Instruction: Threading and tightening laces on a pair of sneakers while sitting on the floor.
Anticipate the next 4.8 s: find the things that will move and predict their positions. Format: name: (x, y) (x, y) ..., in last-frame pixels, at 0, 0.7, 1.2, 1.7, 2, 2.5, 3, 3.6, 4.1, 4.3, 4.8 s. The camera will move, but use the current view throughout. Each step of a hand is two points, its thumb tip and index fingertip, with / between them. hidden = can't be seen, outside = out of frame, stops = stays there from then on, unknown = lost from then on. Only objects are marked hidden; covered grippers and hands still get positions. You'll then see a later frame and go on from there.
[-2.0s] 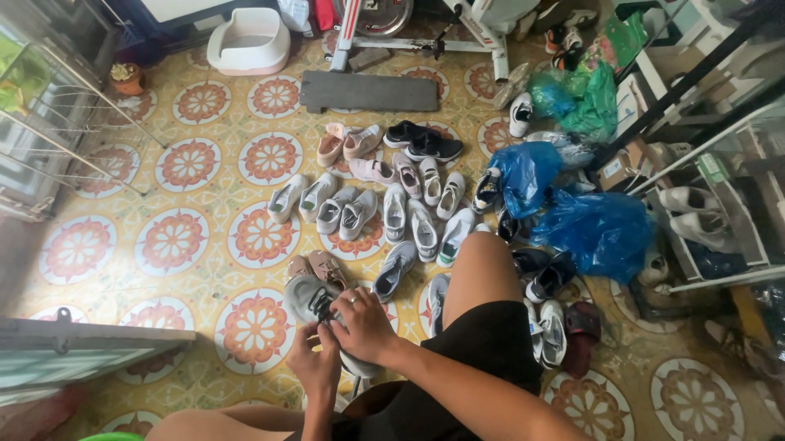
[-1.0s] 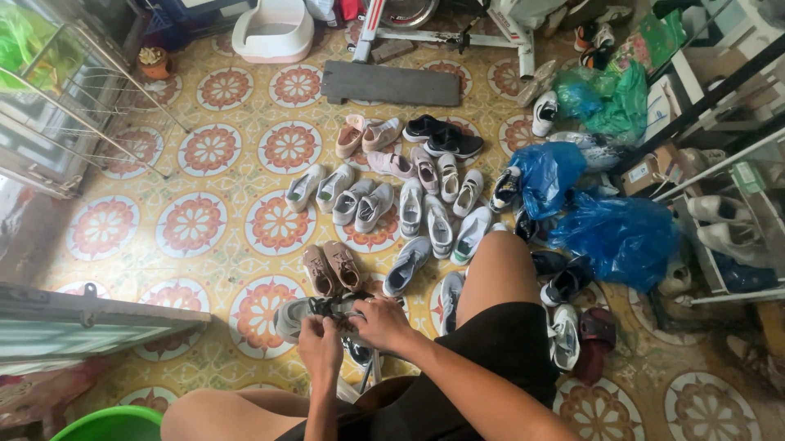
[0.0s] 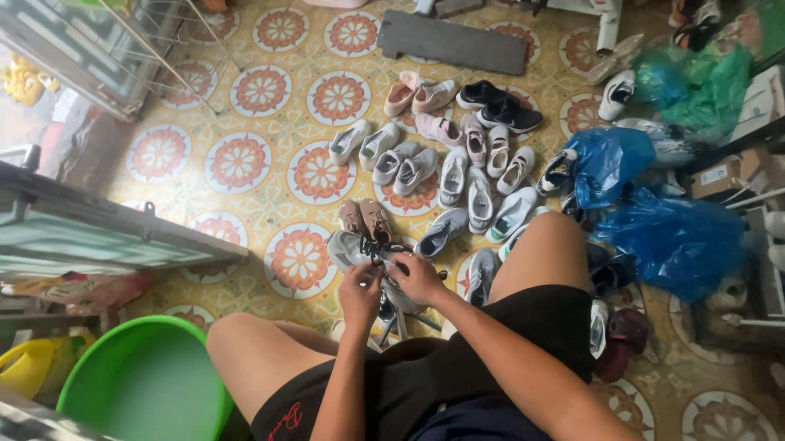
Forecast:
grey sneaker: (372, 261) (380, 260) (371, 264) (372, 265) (382, 269) (380, 268) (373, 268) (373, 270) (406, 260) (398, 252) (393, 235)
black shoelace: (372, 250) (379, 246) (372, 250) (368, 253) (378, 254) (368, 256) (352, 257) (350, 260) (375, 249) (379, 241) (393, 227)
left hand: (384, 271)/(379, 263) (360, 247)/(362, 252) (384, 267)/(381, 264) (377, 263)/(379, 262) (361, 262)/(362, 266) (346, 259)/(349, 258) (374, 265)/(370, 259) (356, 263)/(359, 261) (325, 266)/(333, 271) (376, 294)/(378, 296) (385, 315)/(383, 306)
right hand: (390, 271)/(391, 267) (391, 262)/(395, 264) (391, 268)/(392, 270) (387, 272)/(387, 273) (394, 269)/(395, 268) (394, 266)/(396, 266) (386, 267)/(385, 268) (386, 267)/(385, 271) (409, 256)/(411, 261) (407, 255)/(409, 256) (404, 251)/(406, 252)

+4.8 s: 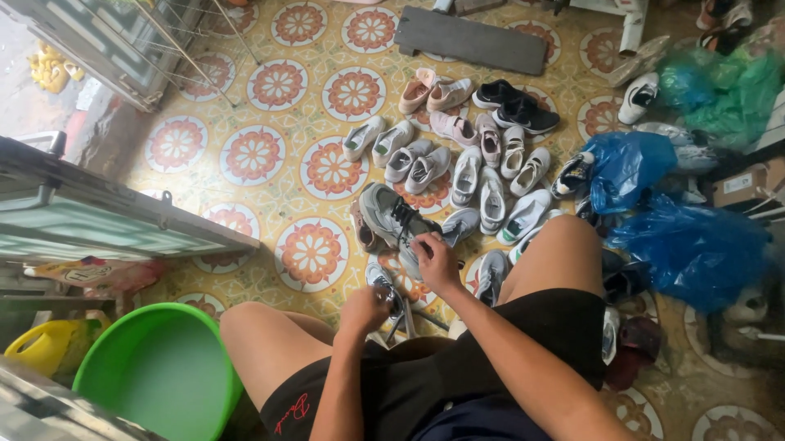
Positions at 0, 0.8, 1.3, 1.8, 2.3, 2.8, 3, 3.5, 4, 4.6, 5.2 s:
grey sneaker: (402, 227) (370, 241) (366, 242) (358, 252) (362, 248) (368, 247) (360, 247) (366, 244) (384, 246) (385, 243) (389, 242)
black shoelace: (402, 219) (373, 240) (371, 240) (353, 254) (360, 252) (367, 250) (358, 248) (365, 245) (385, 248) stops
left hand: (391, 306)/(390, 298) (379, 258)/(382, 257) (378, 253)/(376, 266) (377, 267)/(375, 276) (370, 271)/(372, 272) (375, 271)/(375, 274) (369, 269)/(368, 273) (372, 268)/(370, 270) (388, 272)/(382, 273) (379, 269)/(370, 271) (388, 266)/(384, 256)
right hand: (413, 244)/(414, 245) (388, 261)/(394, 261) (389, 259)/(390, 262) (374, 277)/(378, 281) (379, 270)/(379, 255) (383, 257)/(392, 256) (379, 275)/(388, 275) (390, 263)/(390, 258) (395, 253)/(398, 248) stops

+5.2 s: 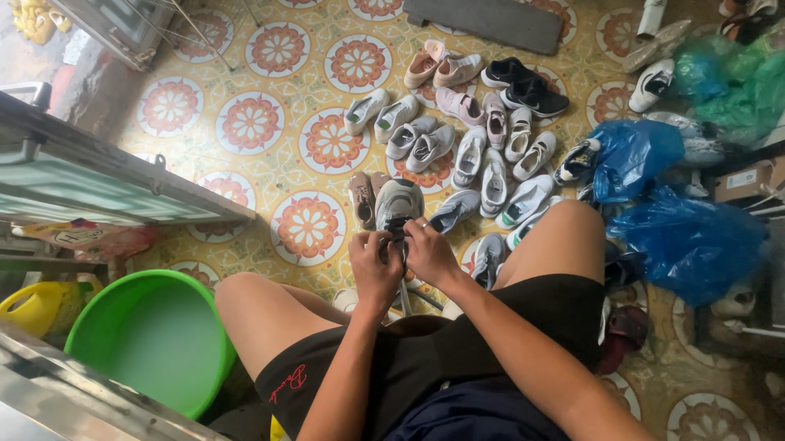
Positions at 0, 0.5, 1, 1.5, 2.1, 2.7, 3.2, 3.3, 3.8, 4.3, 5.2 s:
grey sneaker: (396, 224) (386, 232) (384, 230) (389, 235) (388, 235) (387, 234) (387, 234) (387, 234) (387, 233) (384, 236) (389, 231)

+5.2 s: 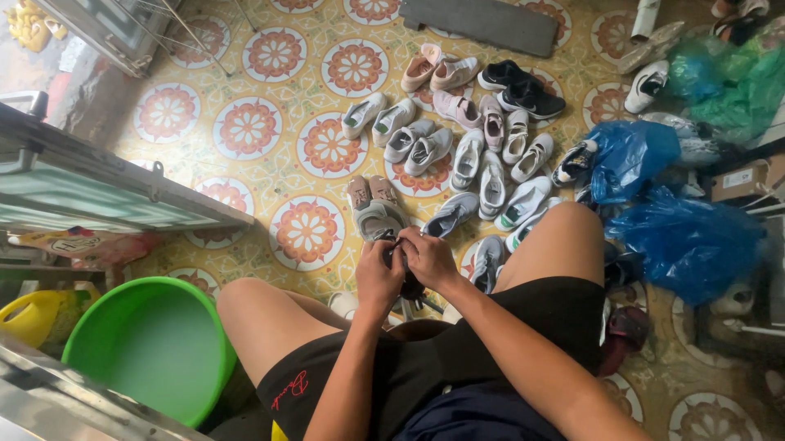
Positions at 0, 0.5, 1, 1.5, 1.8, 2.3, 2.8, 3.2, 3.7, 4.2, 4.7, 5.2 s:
grey sneaker: (388, 238) (377, 258) (377, 258) (389, 243) (378, 261) (381, 262) (388, 242) (389, 239) (393, 240) (390, 244) (377, 256) (384, 264)
black shoelace: (389, 238) (397, 252) (400, 249) (396, 247) (400, 249) (404, 250) (398, 244) (397, 242) (396, 242) (398, 246) (398, 260) (402, 259)
left hand: (400, 251)/(395, 249) (401, 253)/(401, 258) (403, 254)/(403, 261) (403, 256)/(403, 258) (399, 254)/(405, 260) (401, 255)/(404, 262) (398, 249)/(400, 257) (404, 257)/(402, 260) (417, 267)/(416, 262) (404, 254)/(401, 254) (397, 253)/(402, 260) (396, 255)/(399, 264)
right hand: (403, 239)/(398, 240) (405, 250)/(401, 250) (402, 251)/(400, 249) (410, 244)/(403, 247) (403, 252)/(401, 251) (404, 251)/(398, 249) (408, 240)/(404, 240) (411, 234)/(404, 236) (410, 233)/(404, 236) (407, 243)/(399, 244) (398, 257)/(396, 261) (402, 256)/(396, 257)

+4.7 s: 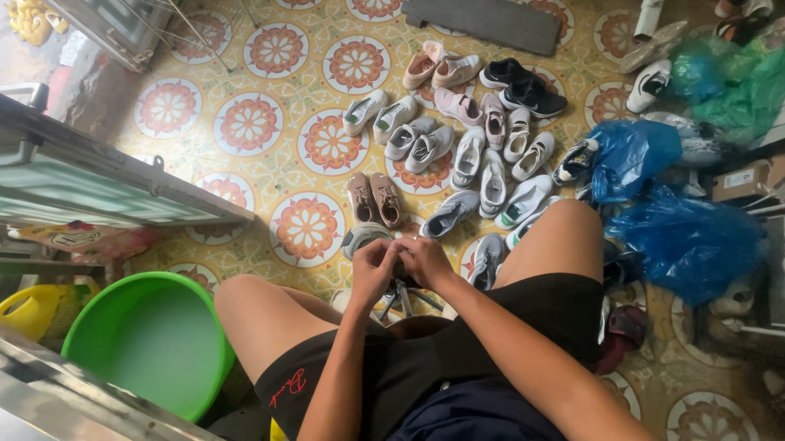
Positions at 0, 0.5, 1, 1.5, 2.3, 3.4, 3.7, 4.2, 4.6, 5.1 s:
grey sneaker: (378, 249) (384, 258) (390, 239) (394, 234) (389, 231) (377, 239) (382, 236) (389, 234) (395, 244) (391, 248)
black shoelace: (399, 254) (403, 252) (401, 244) (402, 235) (398, 241) (383, 240) (382, 237) (386, 236) (389, 240) (391, 241)
left hand: (398, 246)/(403, 253) (396, 248)/(399, 257) (387, 238)/(392, 240) (391, 240)/(396, 242) (404, 245)/(400, 235) (394, 235)/(397, 233) (391, 234)/(392, 231) (387, 248)/(377, 235) (386, 247)/(380, 242) (382, 250)/(379, 251)
right hand: (399, 250)/(397, 254) (402, 249)/(396, 250) (402, 239)/(409, 242) (406, 229)/(413, 236) (401, 229)/(396, 231) (388, 246)/(392, 248) (391, 241)/(394, 243) (397, 232)/(397, 238) (393, 238)/(396, 244) (397, 227)/(402, 245)

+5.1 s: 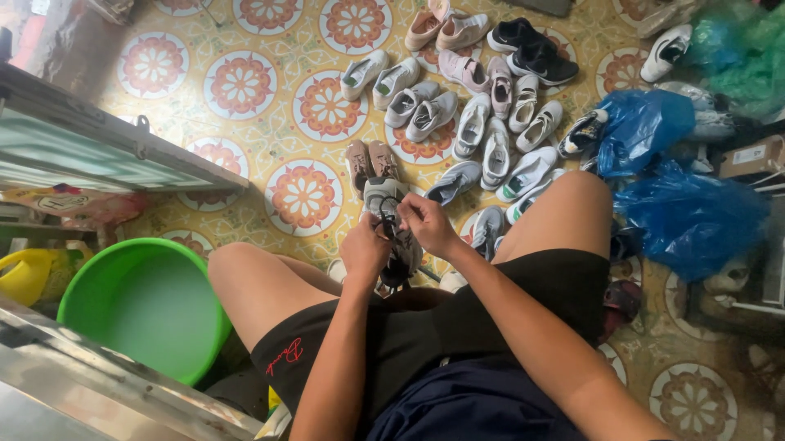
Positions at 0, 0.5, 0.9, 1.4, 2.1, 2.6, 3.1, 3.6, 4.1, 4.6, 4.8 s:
grey sneaker: (391, 224) (373, 233) (373, 232) (368, 223) (360, 225) (370, 225) (376, 228) (382, 216) (392, 214) stops
black shoelace: (391, 217) (423, 193) (421, 190) (441, 180) (389, 216) (378, 226) (384, 227) (384, 219) (395, 218) stops
left hand: (382, 227)/(379, 226) (375, 241)/(369, 239) (371, 233)/(367, 234) (369, 224)/(365, 223) (343, 210)/(345, 207) (333, 197)/(369, 221) (351, 199)/(378, 221) (348, 195)/(373, 215) (385, 212)/(381, 213) (401, 233)/(400, 228) (400, 232)/(399, 228)
right hand: (398, 203)/(402, 222) (462, 164)/(460, 181) (467, 172)/(468, 193) (515, 151)/(505, 167) (476, 167)/(484, 165) (384, 244)/(385, 234) (378, 238)/(381, 238) (388, 220)/(394, 227) (396, 214)/(402, 220) stops

